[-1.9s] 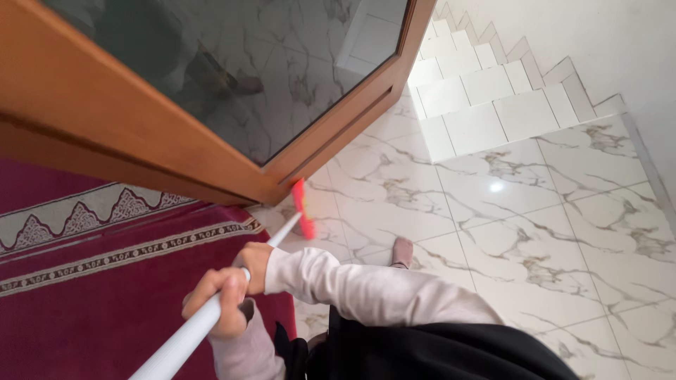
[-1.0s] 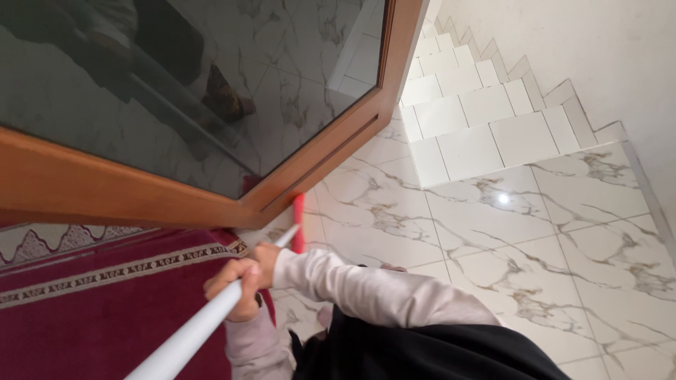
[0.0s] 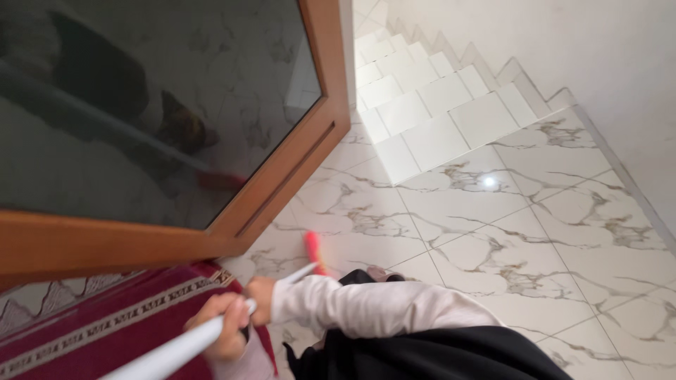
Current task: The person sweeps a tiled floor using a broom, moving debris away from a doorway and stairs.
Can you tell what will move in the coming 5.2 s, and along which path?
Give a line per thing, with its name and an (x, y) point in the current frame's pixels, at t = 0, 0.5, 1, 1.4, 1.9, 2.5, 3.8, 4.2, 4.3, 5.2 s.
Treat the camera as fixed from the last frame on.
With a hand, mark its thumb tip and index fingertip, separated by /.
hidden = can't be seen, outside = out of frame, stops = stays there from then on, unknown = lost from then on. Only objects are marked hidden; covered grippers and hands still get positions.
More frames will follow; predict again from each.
red broom with grey handle: (287, 281) (341, 249) (345, 254) (360, 215) (282, 178) (296, 106) (410, 224) (390, 199) (418, 214) (431, 286)
left hand: (236, 300)/(241, 304) (285, 272)/(288, 287) (300, 272)/(290, 285) (299, 243)/(295, 261) (295, 164)/(291, 168) (318, 67)/(298, 94) (435, 201)/(415, 198) (394, 204)/(392, 191) (368, 191)/(365, 194) (409, 267)/(394, 265)
right hand: (247, 319)/(252, 311) (306, 276)/(309, 271) (304, 276)/(306, 273) (327, 243)/(334, 241) (285, 186)/(281, 179) (298, 139)/(295, 121) (402, 224)/(407, 230) (379, 195)/(387, 197) (367, 192)/(379, 194) (384, 230)/(392, 233)

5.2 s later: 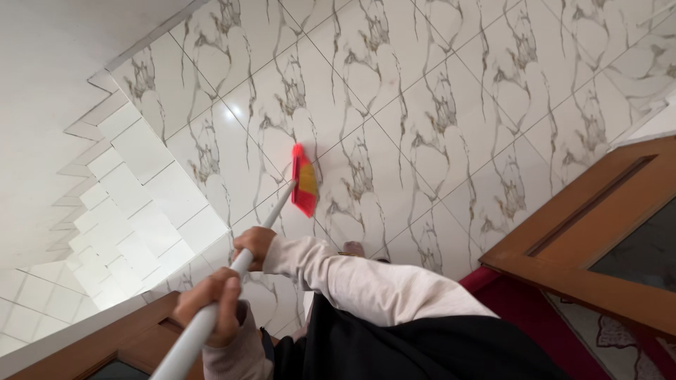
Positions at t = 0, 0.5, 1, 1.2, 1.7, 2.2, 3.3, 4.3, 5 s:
red broom with grey handle: (270, 220) (379, 202) (386, 155) (349, 152) (330, 106) (492, 134) (506, 80) (426, 7) outside
left hand: (226, 275)/(227, 290) (303, 229)/(307, 219) (316, 145)/(318, 154) (259, 132)/(263, 148) (187, 97)/(185, 113) (453, 92)/(446, 103) (466, 41)/(466, 51) outside outside
right hand: (238, 267)/(239, 257) (327, 223)/(333, 217) (351, 170)/(355, 162) (319, 166)/(321, 164) (286, 141)/(288, 141) (443, 154)/(442, 154) (443, 116)/(442, 119) (375, 52)/(371, 51) outside

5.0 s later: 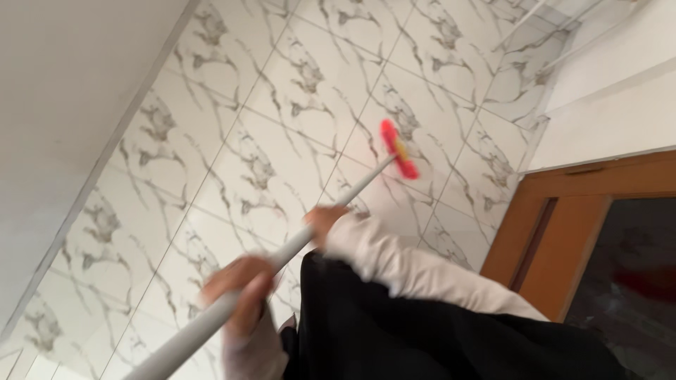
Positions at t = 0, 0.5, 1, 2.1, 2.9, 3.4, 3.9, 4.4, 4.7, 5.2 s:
red broom with grey handle: (344, 201) (336, 175) (329, 154) (263, 121) (211, 65) (283, 30) (214, 18) (261, 17) (192, 31) outside
left hand: (260, 291)/(265, 296) (277, 222)/(281, 222) (268, 226)/(270, 233) (201, 147)/(211, 167) (150, 105)/(157, 121) (238, 39)/(248, 44) outside/(182, 16) (231, 31)/(242, 40) (151, 13)/(169, 27) (122, 14)/(138, 28)
right hand: (321, 239)/(317, 237) (308, 213)/(306, 212) (302, 203)/(299, 202) (256, 172)/(259, 169) (223, 142)/(216, 140) (284, 88)/(283, 87) (238, 104)/(230, 105) (265, 78)/(261, 77) (209, 103)/(211, 103) (215, 75)/(215, 75)

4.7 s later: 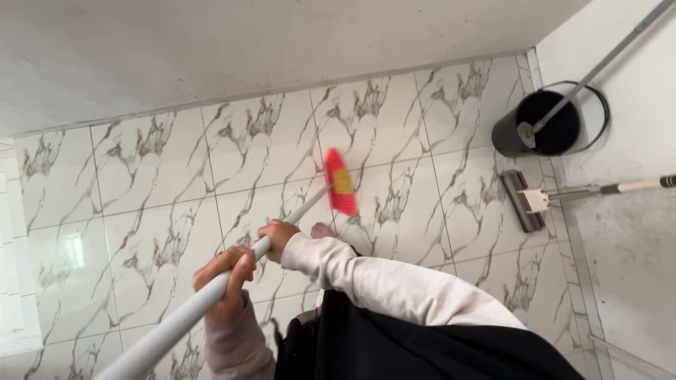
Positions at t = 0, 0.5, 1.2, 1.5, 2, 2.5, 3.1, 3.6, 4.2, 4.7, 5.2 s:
red broom with grey handle: (295, 217) (328, 198) (292, 157) (417, 103) (359, 121) (435, 68) (311, 94) (356, 103) (283, 143) (263, 178) (188, 160)
left hand: (246, 255)/(248, 273) (235, 217)/(237, 231) (217, 210)/(214, 238) (374, 120)/(377, 128) (343, 120)/(349, 135) (398, 75)/(402, 76) (283, 106)/(292, 114) (315, 132)/(320, 153) (247, 155)/(254, 172) (217, 174)/(214, 185) (183, 189)/(171, 219)
right hand: (259, 246)/(262, 244) (288, 230)/(291, 224) (259, 219)/(256, 213) (382, 149)/(376, 145) (325, 177)/(326, 170) (393, 117)/(393, 115) (278, 146)/(282, 146) (329, 165)/(326, 162) (265, 197)/(269, 194) (282, 202)/(284, 198) (206, 223)/(217, 212)

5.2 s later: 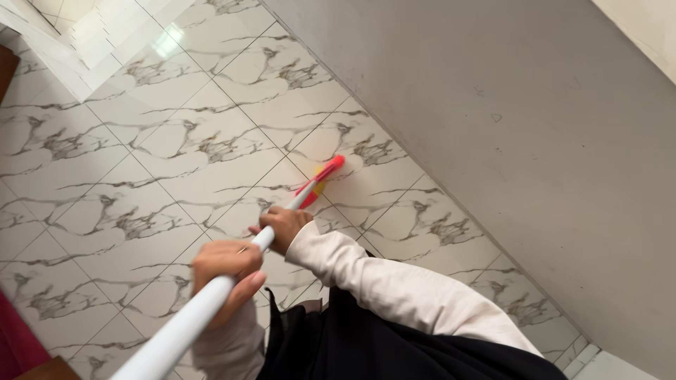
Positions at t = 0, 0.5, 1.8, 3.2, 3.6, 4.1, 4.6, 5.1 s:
red broom with grey handle: (295, 205) (297, 217) (255, 53) (223, 139) (282, 301) (333, 331) (351, 348) (309, 321)
left hand: (267, 279)/(236, 281) (222, 254)/(203, 261) (235, 72)/(223, 92) (164, 246)/(180, 249) outside outside outside (339, 377)/(348, 373)
right hand: (252, 231)/(267, 229) (259, 247)/(262, 239) (240, 114)/(255, 116) (247, 195)/(233, 191) (315, 340)/(308, 344) (370, 373)/outside outside/(385, 377) (350, 344)/(349, 339)

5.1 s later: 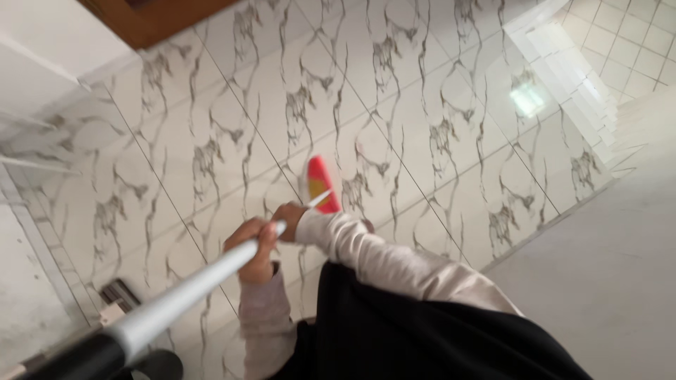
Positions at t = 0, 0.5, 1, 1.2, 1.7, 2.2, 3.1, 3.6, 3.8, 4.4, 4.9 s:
red broom with grey handle: (309, 206) (259, 200) (337, 164) (313, 159) (334, 155) (320, 138) (324, 115) (216, 58) (258, 64) (210, 11) (259, 29)
left hand: (268, 228)/(268, 237) (221, 232)/(227, 241) (269, 177)/(278, 188) (228, 184)/(234, 183) (278, 158)/(282, 164) (247, 154)/(254, 161) (255, 108)/(258, 122) (166, 41)/(163, 62) (192, 48)/(193, 64) outside (165, 11)/(172, 27)
right hand: (273, 238)/(276, 237) (232, 251)/(234, 248) (296, 200)/(299, 200) (270, 210)/(274, 207) (290, 188)/(294, 192) (276, 189)/(278, 186) (287, 140)/(293, 140) (182, 103)/(192, 104) (222, 99)/(229, 103) (172, 64)/(176, 63) (224, 65)/(228, 66)

